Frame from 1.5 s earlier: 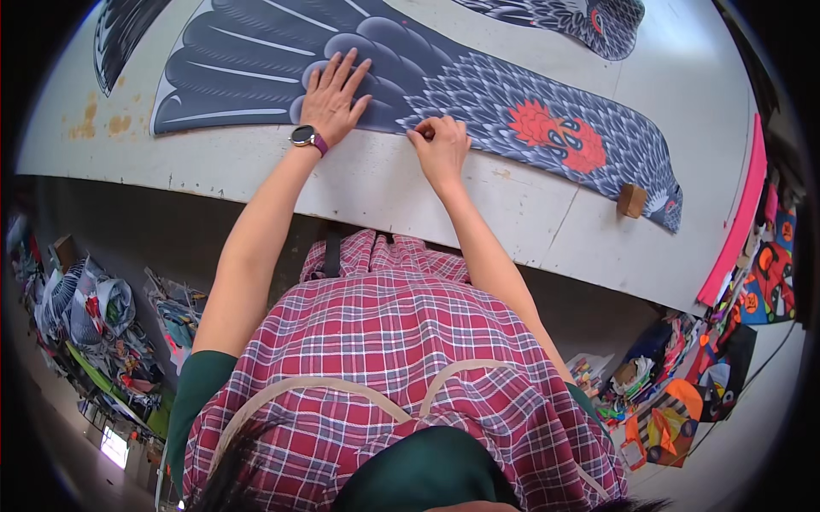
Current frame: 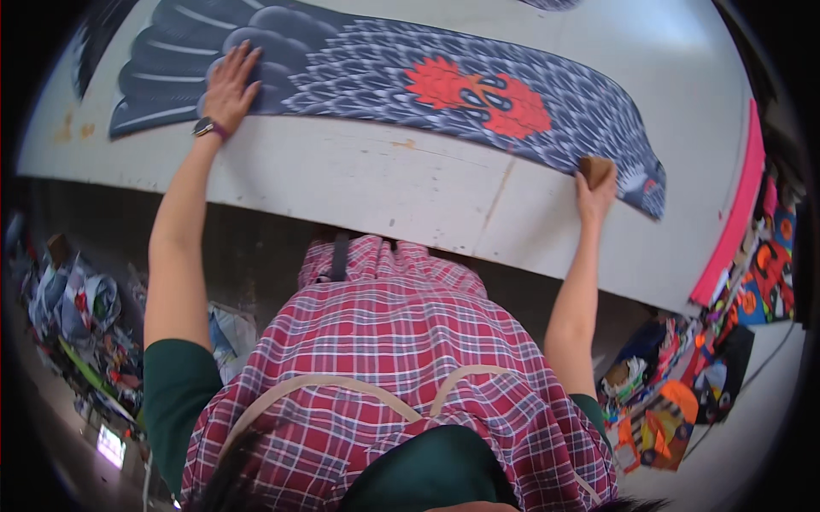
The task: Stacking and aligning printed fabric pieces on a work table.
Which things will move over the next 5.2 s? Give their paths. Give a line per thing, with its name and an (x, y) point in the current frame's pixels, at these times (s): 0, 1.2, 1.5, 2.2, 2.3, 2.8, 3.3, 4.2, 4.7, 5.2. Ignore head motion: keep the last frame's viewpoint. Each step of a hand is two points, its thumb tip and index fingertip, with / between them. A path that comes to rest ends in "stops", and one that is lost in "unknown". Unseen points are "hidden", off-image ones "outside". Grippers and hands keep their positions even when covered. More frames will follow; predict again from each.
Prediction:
grey eagle-print fabric piece: (429, 79) (429, 79) (429, 79) (429, 79) (429, 79) (429, 79) (416, 85) (541, 96) (547, 110) (545, 95)
brown wooden block: (594, 170) (489, 129) (448, 128) (618, 169) (629, 168) (321, 409) stops
left hand: (256, 80)/(258, 48) (341, 113)/(340, 80) (342, 130)/(334, 94) (242, 158)/(233, 124) (248, 155)/(238, 121) (289, 139)/(277, 110) (259, 146)/(246, 128) (366, 142)/(372, 112) (350, 104)/(357, 70) (338, 81)/(330, 48)
right hand: (577, 171)/(616, 164) (462, 143)/(499, 117) (416, 149)/(447, 115) (589, 170)/(619, 177) (595, 168)/(622, 179) (481, 160)/(502, 138) (491, 155)/(508, 141) (529, 154)/(549, 147) (544, 185)/(561, 181) (543, 165)/(561, 160)

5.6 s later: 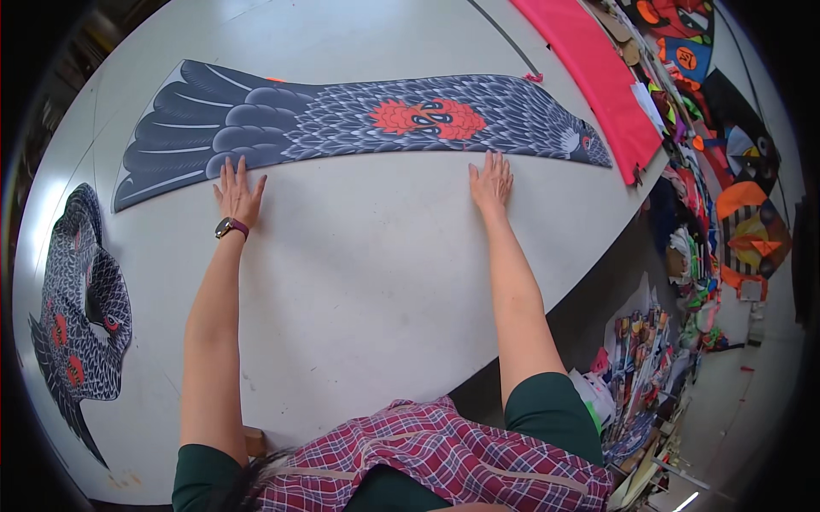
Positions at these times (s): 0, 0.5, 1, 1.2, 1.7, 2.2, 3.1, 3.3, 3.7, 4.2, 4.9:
grey eagle-print fabric piece: (397, 115) (530, 117) stops
grey eagle-print fabric piece: (70, 348) (70, 348) (57, 329) (67, 329) (122, 391) (195, 386) (263, 397) (225, 475) (277, 393) (327, 328) (303, 338)
left hand: (262, 181)/(242, 158) (192, 353)/(168, 342) (161, 284)/(137, 280) (200, 295)/(177, 287) (353, 401)/(338, 374) (291, 410)/(263, 390) (189, 452)/(189, 444) (142, 437)/(143, 435) (177, 314)/(175, 302) (212, 357)/(215, 355) (245, 317)/(233, 306)
right hand: (473, 167)/(492, 152) (433, 261)/(442, 240) (409, 346)/(411, 320) (376, 358)/(371, 331) (356, 345)/(330, 328) (465, 296)/(445, 287) (600, 338)/(591, 323) (622, 321)/(617, 310) (510, 259)/(512, 243) (502, 285)/(504, 295) (379, 309)/(387, 287)

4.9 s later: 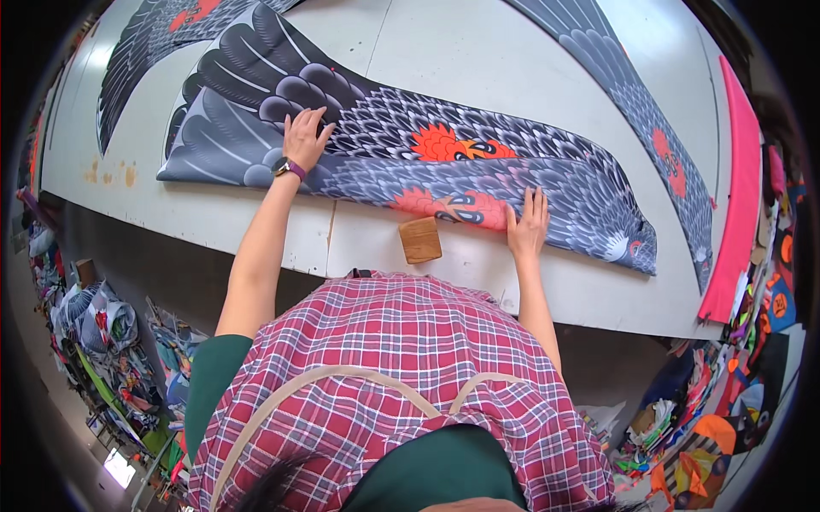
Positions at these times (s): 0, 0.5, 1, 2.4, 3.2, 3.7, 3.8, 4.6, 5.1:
grey eagle-print fabric piece: (451, 177) (473, 134) (420, 129) (388, 125) (400, 132) (408, 137) (402, 128) (390, 123) (385, 121)
left hand: (330, 126)/(323, 105) (370, 115)/(353, 93) (309, 127)/(289, 106) (271, 119)/(255, 104) unknown
right hand: (509, 205)/(531, 186) (537, 151)/(570, 141) (534, 157)/(565, 143) (537, 162)/(563, 148) unknown

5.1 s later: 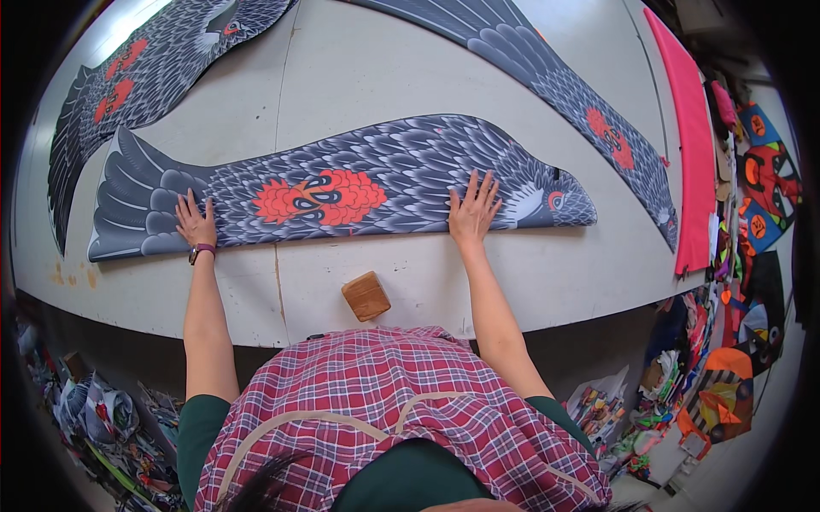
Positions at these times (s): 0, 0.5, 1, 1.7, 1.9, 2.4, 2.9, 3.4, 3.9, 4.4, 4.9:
brown wooden block: (365, 296) (365, 296) (365, 296) (365, 296) (365, 296) (368, 285) (454, 219) (491, 209) (411, 236) (374, 228) (379, 226)
left hand: (209, 200)/(189, 188) (209, 201)/(188, 189) (297, 168)/(291, 150) (420, 230)/(428, 193) unknown

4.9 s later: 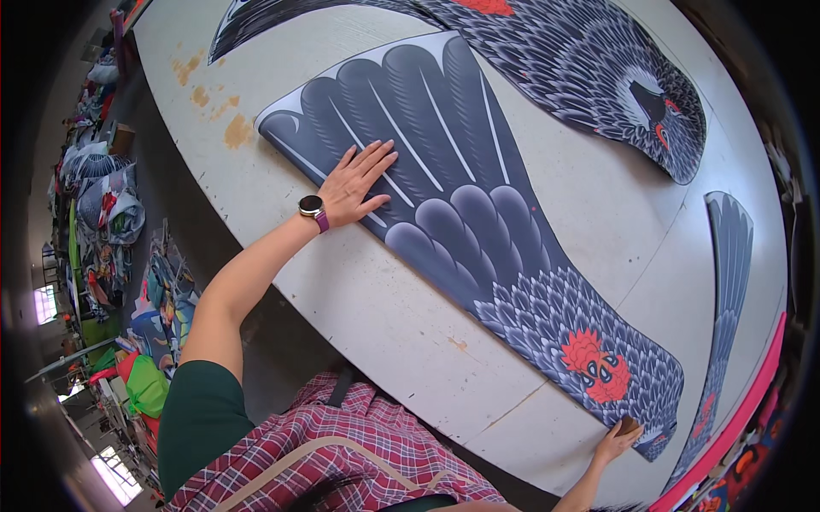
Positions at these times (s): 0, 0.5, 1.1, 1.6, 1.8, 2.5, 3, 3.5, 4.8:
left hand: (389, 197)/(396, 153) (268, 143)/(263, 145) (289, 153)/(281, 155) (456, 217)/(459, 199) (480, 228)/(487, 210) (469, 224)/(479, 191) (460, 228)/(468, 191) (511, 306)/(527, 269) (289, 111)/(285, 87)
right hand: (624, 422)/(646, 425) (622, 394)/(644, 398) (525, 293)/(541, 276) (527, 282)/(545, 264) (555, 295)/(575, 280) (602, 341)/(627, 334) (534, 310)/(576, 294) (520, 306)/(563, 291) (517, 284)/(558, 266)

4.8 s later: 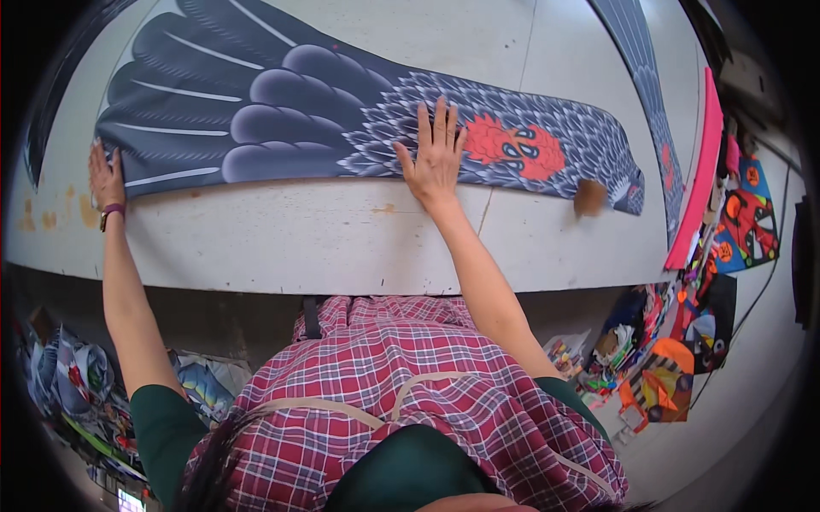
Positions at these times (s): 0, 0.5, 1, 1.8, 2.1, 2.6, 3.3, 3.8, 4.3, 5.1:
grey eagle-print fabric piece: (484, 137) (484, 137) (484, 137) (484, 137) (484, 137) (484, 137) (477, 176) (486, 162) stops
right hand: (396, 144)/(427, 105) (413, 172)/(441, 137) (499, 163)/(527, 144) (291, 173)/(305, 126) unknown

